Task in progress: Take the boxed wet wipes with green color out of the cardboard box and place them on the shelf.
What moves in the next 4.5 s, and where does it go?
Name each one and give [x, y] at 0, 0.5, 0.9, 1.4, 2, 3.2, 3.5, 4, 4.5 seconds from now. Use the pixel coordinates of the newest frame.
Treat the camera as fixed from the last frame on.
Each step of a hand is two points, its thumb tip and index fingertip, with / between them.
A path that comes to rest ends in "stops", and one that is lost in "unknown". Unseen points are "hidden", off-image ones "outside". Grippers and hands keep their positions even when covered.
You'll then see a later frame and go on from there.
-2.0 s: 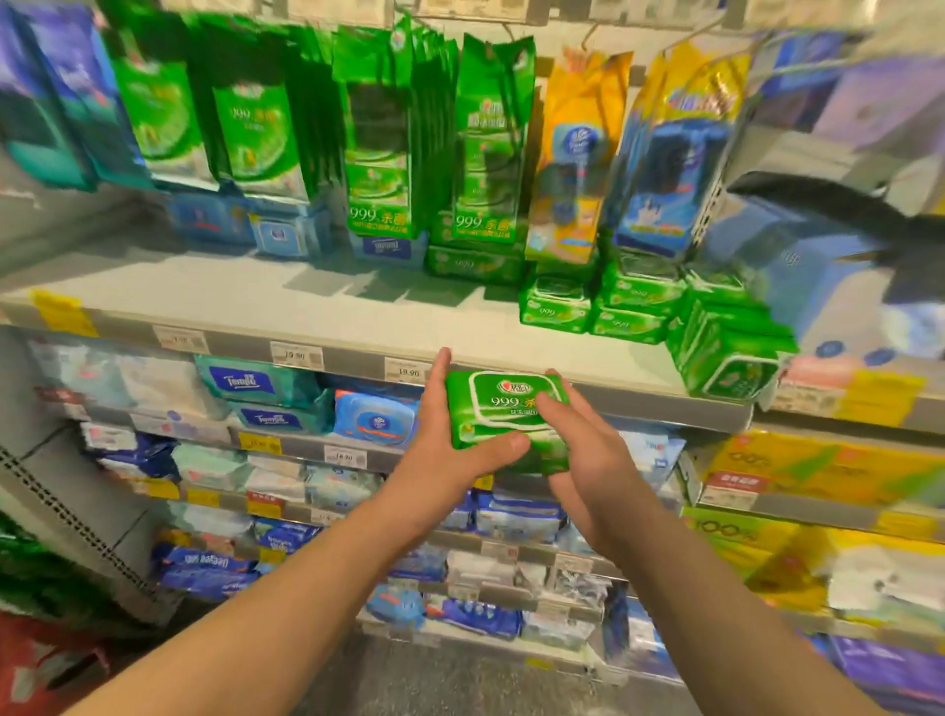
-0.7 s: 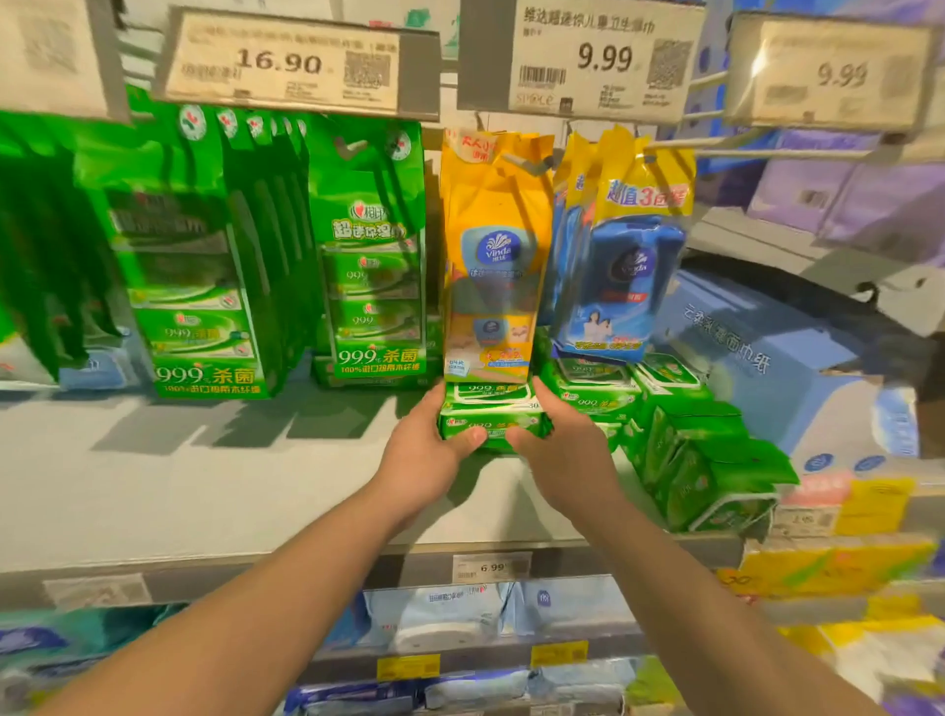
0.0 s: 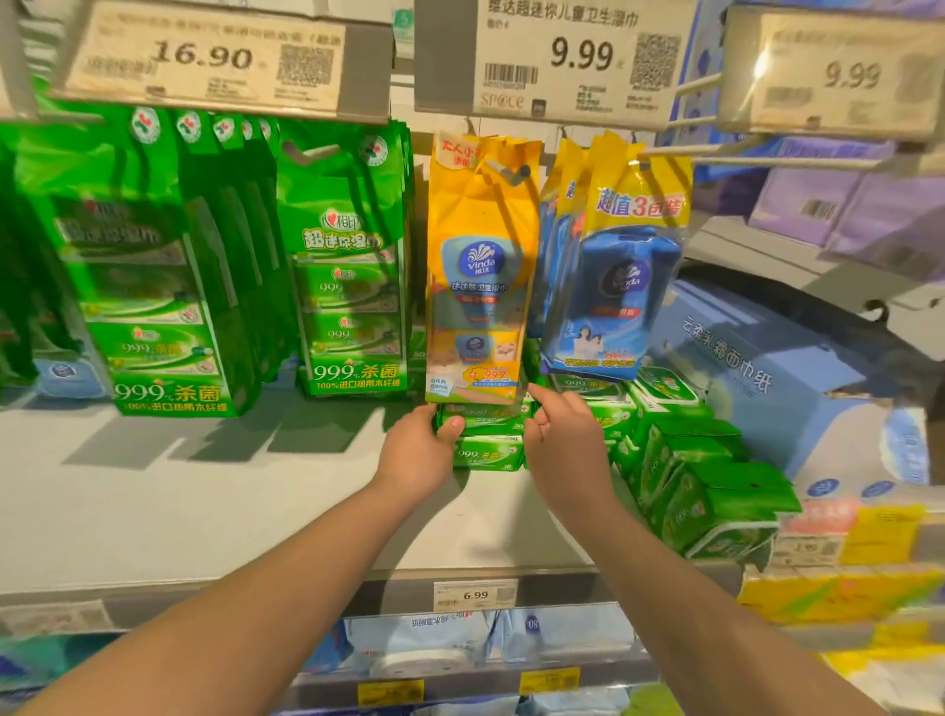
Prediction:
left hand: [457, 415]/[447, 418] [456, 432]/[445, 425] [450, 428]/[454, 436] [387, 473]/[340, 448] outside unknown
right hand: [539, 422]/[532, 388] [543, 445]/[537, 427] [534, 455]/[545, 415] [418, 501]/[437, 476] outside unknown

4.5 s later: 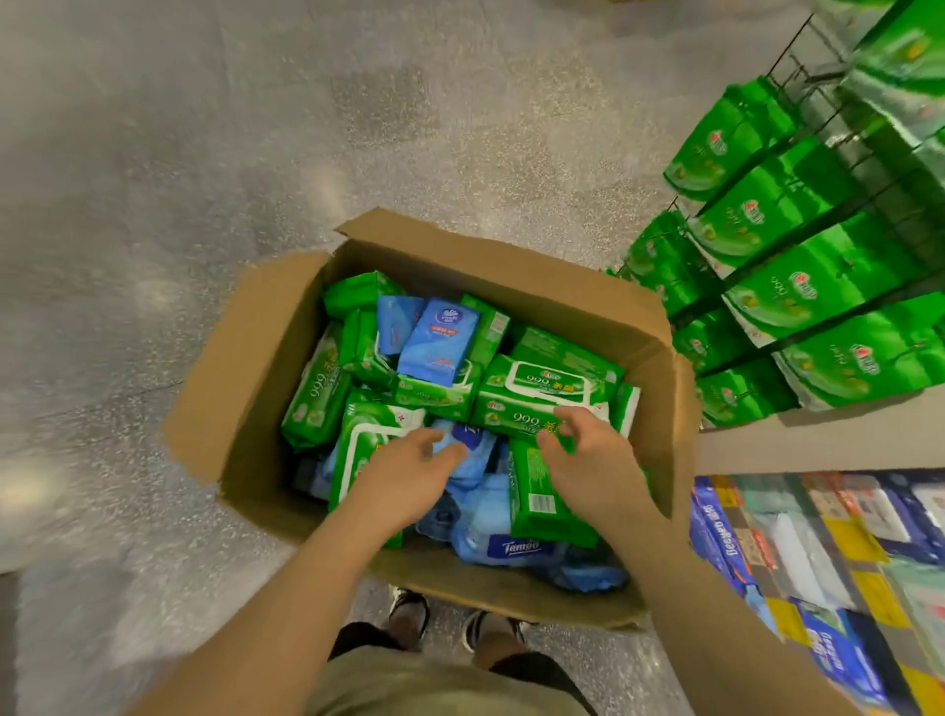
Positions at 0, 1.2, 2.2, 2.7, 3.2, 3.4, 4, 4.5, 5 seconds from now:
green lidded wet wipes pack: [366, 348] [327, 354] [355, 448] [376, 469] [351, 472] [349, 469] [364, 465] [475, 504] outside
green lidded wet wipes pack: [360, 294] [360, 294] [337, 359] [356, 415] [327, 423] [328, 425] [347, 408] [473, 475] outside
green lidded wet wipes pack: [484, 331] [484, 331] [484, 331] [484, 331] [487, 322] [477, 327] [484, 299] [508, 389] outside
left hand: [463, 444]/[445, 428] [322, 354]/[288, 350] [289, 386]/[350, 386] [323, 388]/[380, 393] [287, 406]/[338, 397] [299, 405]/[351, 402] [312, 387]/[361, 387] [448, 375]/[511, 401] outside
right hand: [541, 430]/[555, 407] [387, 313]/[397, 290] [381, 406]/[344, 334] [393, 475]/[370, 432] [470, 334]/[490, 340] [454, 327]/[491, 329] [470, 332]/[496, 280] [535, 449]/[532, 397] outside

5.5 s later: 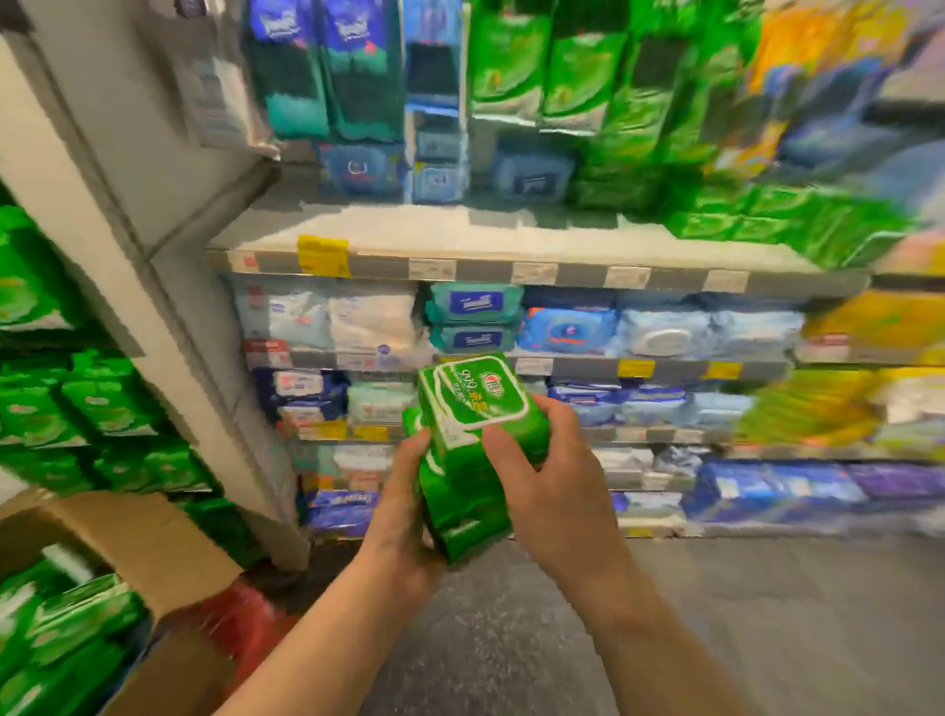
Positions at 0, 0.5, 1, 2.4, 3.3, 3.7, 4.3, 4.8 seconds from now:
green lidded wet wipes pack: [472, 527] [645, 403] [711, 295] [754, 229] [751, 234] [761, 231] [770, 242] [731, 233]
green lidded wet wipes pack: [461, 487] [644, 358] [705, 250] [773, 176] [768, 183] [776, 180] [791, 187] [816, 199]
green lidded wet wipes pack: [481, 412] [698, 293] [763, 180] [789, 215] [790, 205] [798, 202] [872, 148] [872, 148]
left hand: [438, 433]/[481, 440] [648, 322]/[638, 342] [716, 220]/[675, 247] [732, 171]/[737, 181] [737, 177]/[745, 192] [740, 174]/[764, 186] [759, 174]/[778, 202] [736, 206]/[719, 216]
right hand: [485, 425]/[509, 400] [715, 302]/[723, 286] [738, 209]/[799, 174] [772, 248]/[754, 218] [746, 237]/[760, 223] [762, 221]/[771, 215] [783, 217]/[775, 173] [796, 209]/[829, 184]

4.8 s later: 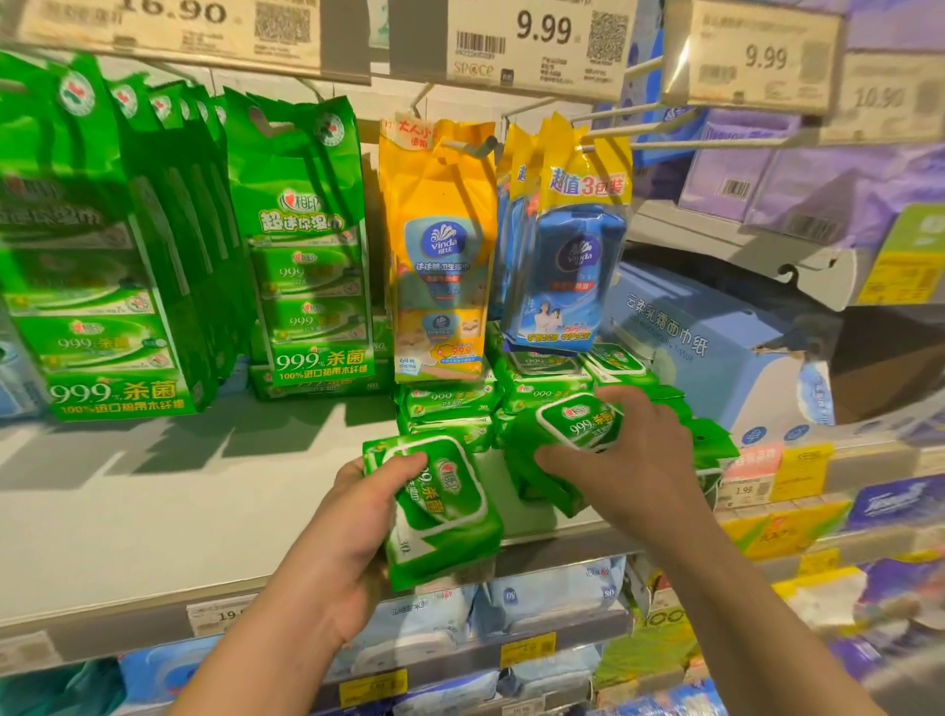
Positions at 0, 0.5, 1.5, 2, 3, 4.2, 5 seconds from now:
green lidded wet wipes pack: [434, 506] [408, 505] [414, 486] [445, 465] [456, 459] [466, 488] hidden
green lidded wet wipes pack: [569, 435] [555, 419] [569, 411] [569, 411] [569, 411] [569, 411] hidden
left hand: [429, 460]/[424, 458] [403, 463]/[397, 457] [397, 449]/[397, 439] [420, 464]/[407, 455] [440, 488]/[413, 457] [290, 673]/[232, 598] unknown
right hand: [542, 451]/[598, 388] [521, 425]/[572, 412] [468, 469]/[485, 408] [441, 508]/[456, 423] [485, 496]/[466, 450] [378, 593]/[375, 531] unknown

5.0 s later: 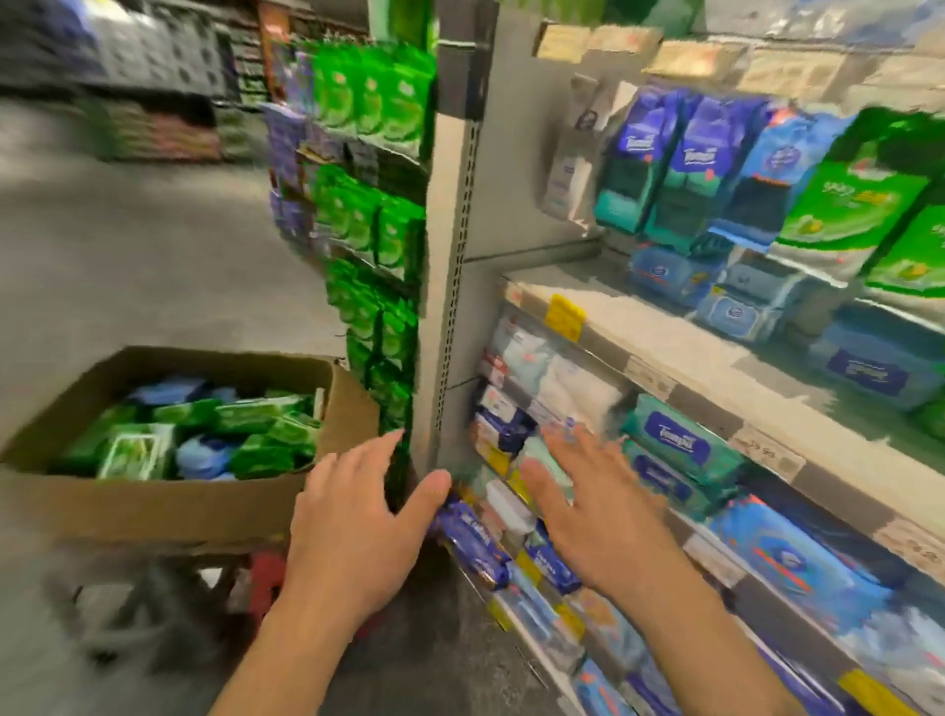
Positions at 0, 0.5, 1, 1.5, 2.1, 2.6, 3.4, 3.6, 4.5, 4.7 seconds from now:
green lidded wet wipes pack: [297, 433] [297, 433] [297, 433] [303, 430] [313, 458] [180, 441] [94, 473] [116, 481] [196, 448] [187, 457]
green lidded wet wipes pack: [186, 415] [186, 415] [186, 415] [186, 415] [186, 415] [186, 415] [183, 412] [171, 395] stops
left hand: [441, 472]/[400, 424] [216, 400]/[185, 396] [142, 368]/[117, 375] [151, 363]/[146, 363] [165, 396]/[167, 399] [146, 377]/[157, 395] [54, 408]/[75, 416] [82, 420]/[95, 422] [148, 371]/[174, 379] [150, 369]/[173, 392]
right hand: [527, 454]/[544, 415] [292, 386]/[309, 360] [241, 369]/[256, 345] [253, 401]/[278, 386] [279, 447]/[299, 408] [114, 398]/[159, 380] [180, 418]/[195, 399] [166, 398]/[184, 382] [296, 385]/[309, 385] [310, 412]/[315, 418]

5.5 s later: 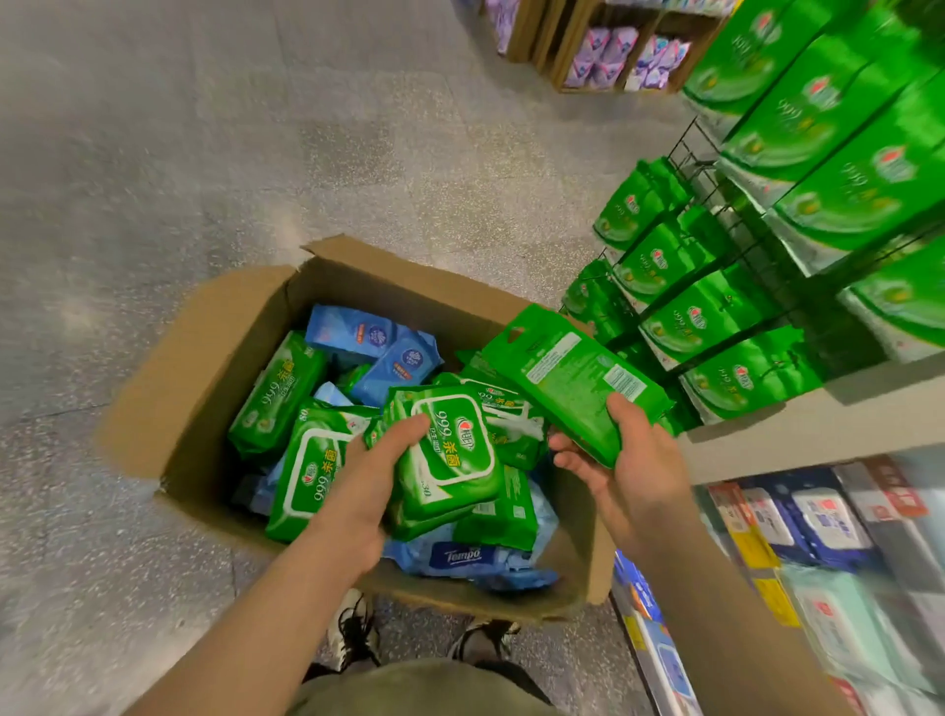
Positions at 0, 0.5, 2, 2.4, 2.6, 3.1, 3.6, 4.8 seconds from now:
green lidded wet wipes pack: [436, 502] [512, 552] outside hidden hidden hidden hidden hidden
green lidded wet wipes pack: [444, 447] [522, 491] hidden hidden hidden hidden hidden hidden
flat green wet wipes pouch: [576, 378] [612, 487] hidden hidden hidden hidden hidden hidden
left hand: [433, 421]/[408, 425] [572, 460]/[523, 442] unknown
right hand: [610, 398]/[581, 403] [576, 600]/[612, 513] unknown

